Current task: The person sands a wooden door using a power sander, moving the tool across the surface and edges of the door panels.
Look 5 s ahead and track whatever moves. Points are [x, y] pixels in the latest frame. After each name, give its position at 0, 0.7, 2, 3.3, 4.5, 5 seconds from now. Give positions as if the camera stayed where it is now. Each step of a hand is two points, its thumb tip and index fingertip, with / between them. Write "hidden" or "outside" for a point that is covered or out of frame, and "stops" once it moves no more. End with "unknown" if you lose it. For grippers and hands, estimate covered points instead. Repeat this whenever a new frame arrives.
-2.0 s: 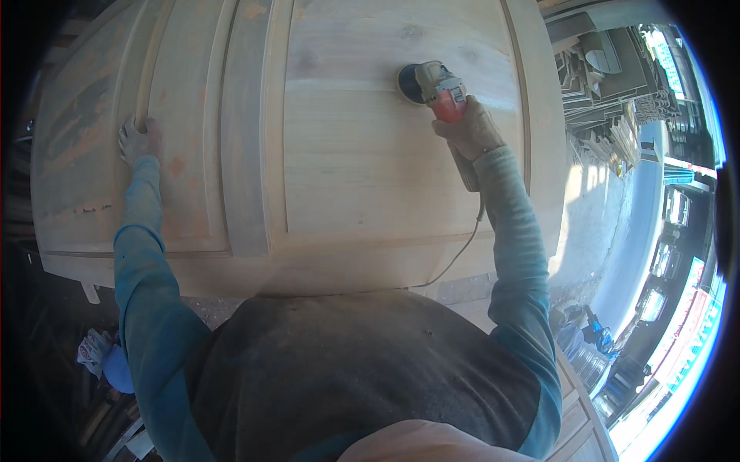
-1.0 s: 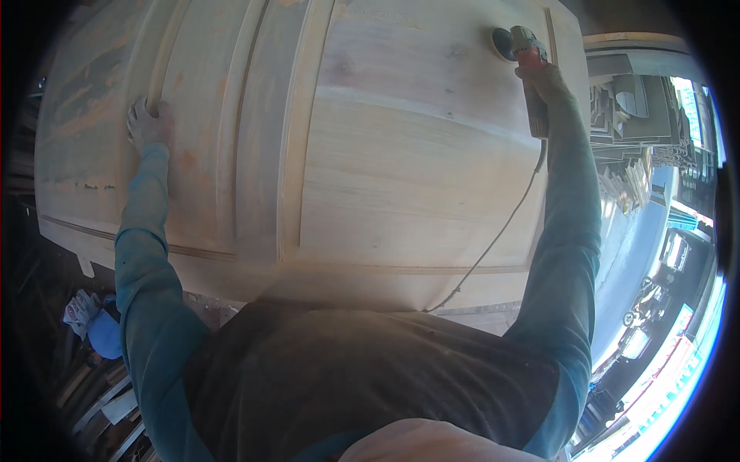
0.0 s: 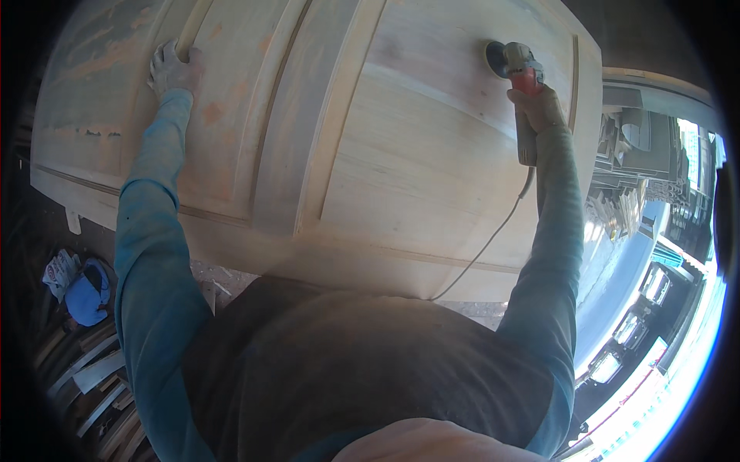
red and grey corded power sander: [524, 80] [568, 116] [557, 77] [531, 275] [565, 328] [608, 281]
left hand: [193, 49]/[171, 39] [194, 45]/[171, 36] [187, 50]/[166, 41] [266, 276]/[267, 270] [313, 453]/[308, 444] [392, 421]/[390, 411]
right hand: [509, 95]/[520, 94] [553, 121]/[558, 125] [545, 83]/[551, 86] [514, 283]/[523, 264] [553, 337]/[563, 317] [600, 288]/[602, 277]

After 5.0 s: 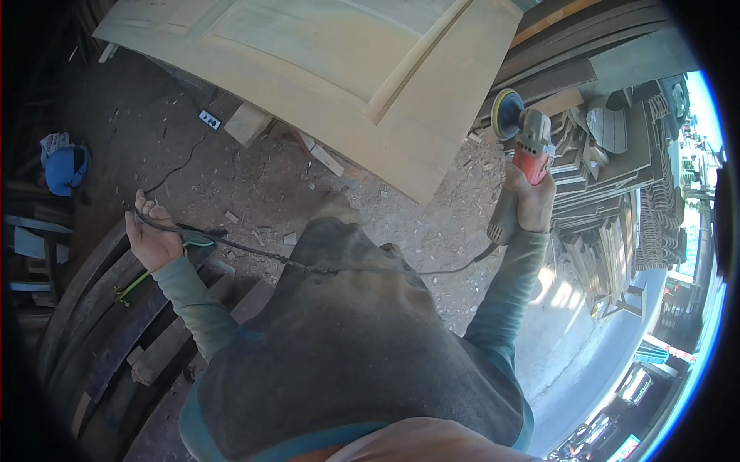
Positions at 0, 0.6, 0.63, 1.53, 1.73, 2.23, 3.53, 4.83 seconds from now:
red and grey corded power sander: [530, 161] [480, 120] [476, 120] [440, 109] [456, 68] [483, 25] [468, 57] [484, 48]
left hand: [129, 207]/[137, 189] [349, 239]/[341, 237] [354, 239]/[346, 237] [467, 112]/[454, 103] [483, 72]/[474, 66] [502, 29]/[494, 28] [494, 55]/[483, 48] [500, 56]/[494, 53]
right hand: [512, 166]/[519, 162] [485, 143]/[492, 121] [481, 142]/[488, 120] [446, 129]/[448, 101] [461, 86]/[463, 65] [479, 41]/[476, 31] [473, 72]/[472, 51] [490, 69]/[479, 51]

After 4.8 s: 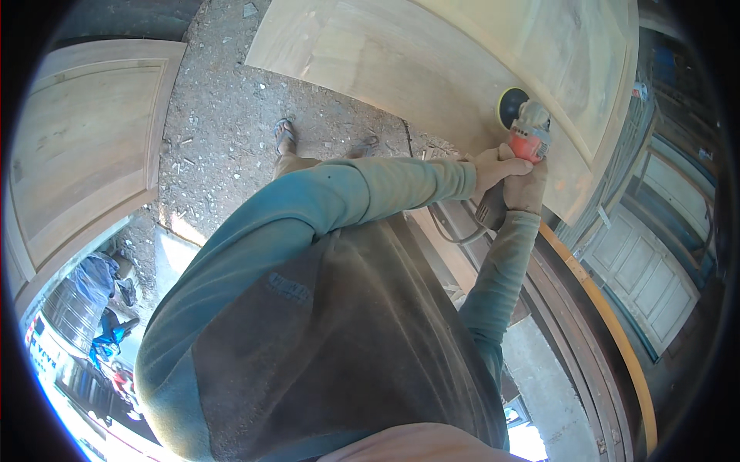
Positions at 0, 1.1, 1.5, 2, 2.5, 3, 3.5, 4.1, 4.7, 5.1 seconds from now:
red and grey corded power sander: [526, 142] [528, 197] [418, 143] [388, 132] [478, 167] [385, 82] [334, 82] [382, 97] [339, 76] [345, 76]
left hand: [521, 164]/[522, 162] [517, 218]/[514, 215] [412, 174]/[434, 168] [377, 159]/[404, 156] [471, 192]/[482, 190] [379, 105]/[409, 103] [327, 107]/[368, 109] [365, 113]/[399, 116] [339, 102]/[381, 89] [351, 99]/[390, 93]
right hand: [497, 149]/[518, 137] [504, 199]/[522, 189] [388, 161]/[430, 151] [366, 154]/[409, 141] [449, 174]/[481, 174] [361, 102]/[412, 88] [323, 112]/[372, 95] [357, 115]/[402, 105] [332, 104]/[374, 87] [343, 102]/[380, 89]

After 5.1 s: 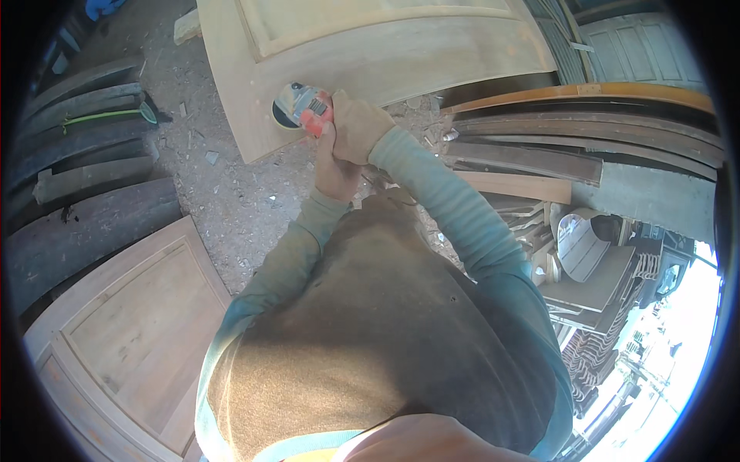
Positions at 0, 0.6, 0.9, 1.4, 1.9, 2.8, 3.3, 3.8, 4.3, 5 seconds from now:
red and grey corded power sander: [313, 114] [491, 49] [436, 30] [419, 31] [415, 48] [541, 37] [538, 40] [543, 36] [529, 34] [515, 46]
left hand: [329, 120]/[347, 100] [241, 105]/[209, 102] [229, 112]/[234, 117] [227, 118]/[239, 116] [229, 105]/[225, 105] [208, 98]/[201, 124] [209, 92]/[202, 118] [210, 93]/[201, 120] [213, 90]/[206, 116] [213, 95]/[210, 113]
right hand: [327, 129]/[341, 105] [480, 62]/[485, 60] [432, 50]/[445, 43] [406, 48]/[417, 41] [411, 66]/[433, 51] [535, 46]/[539, 49] [534, 48]/[539, 51] [533, 43]/[535, 46] [522, 43]/[527, 44] [508, 56]/[512, 53]

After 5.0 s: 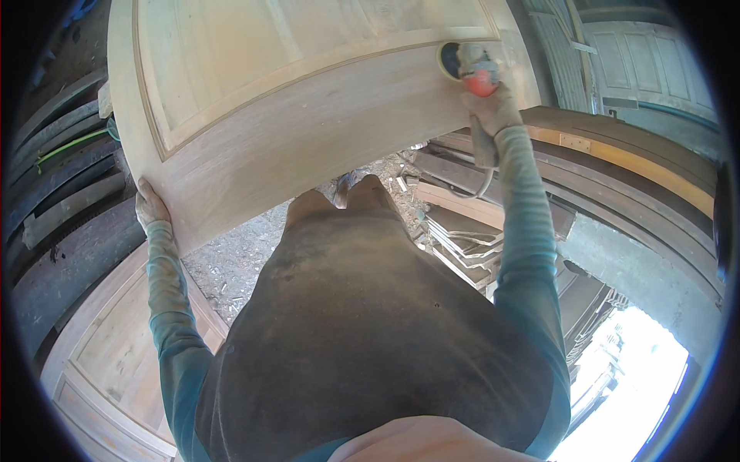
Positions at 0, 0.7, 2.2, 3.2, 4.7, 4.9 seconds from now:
red and grey corded power sander: [480, 79] [537, 78] [543, 104] [535, 122] [533, 77] [516, 64]
right hand: [467, 94]/[476, 86] [526, 88]/[530, 90] [528, 113]/[534, 120] [519, 130]/[529, 124] [510, 88]/[518, 84] [508, 80]/[516, 76]

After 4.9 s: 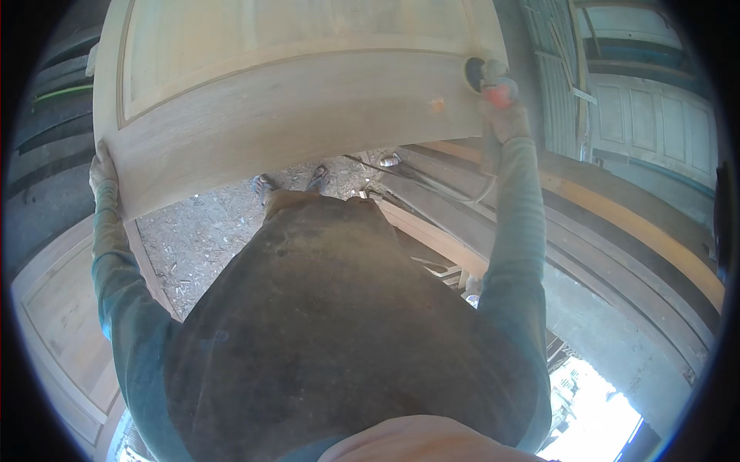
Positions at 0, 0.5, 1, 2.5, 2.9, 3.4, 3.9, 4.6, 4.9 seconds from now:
red and grey corded power sander: [496, 91] [457, 91] [489, 119] [357, 158] [486, 154] [293, 167] [497, 116] [453, 95] [473, 89]
left hand: [101, 139]/[102, 152] [102, 137]/[103, 151] [105, 133]/[104, 146] [112, 118]/[103, 129] [110, 124]/[106, 136] [114, 127]/[103, 131] [108, 131]/[104, 143] [106, 133]/[107, 148] [106, 135]/[107, 148]
right hand: [483, 106]/[495, 104] [445, 108]/[462, 97] [466, 133]/[480, 128] [353, 183]/[391, 146] [467, 157]/[473, 141] [295, 193]/[313, 152] [472, 120]/[485, 119] [435, 108]/[452, 105] [455, 102]/[473, 102]

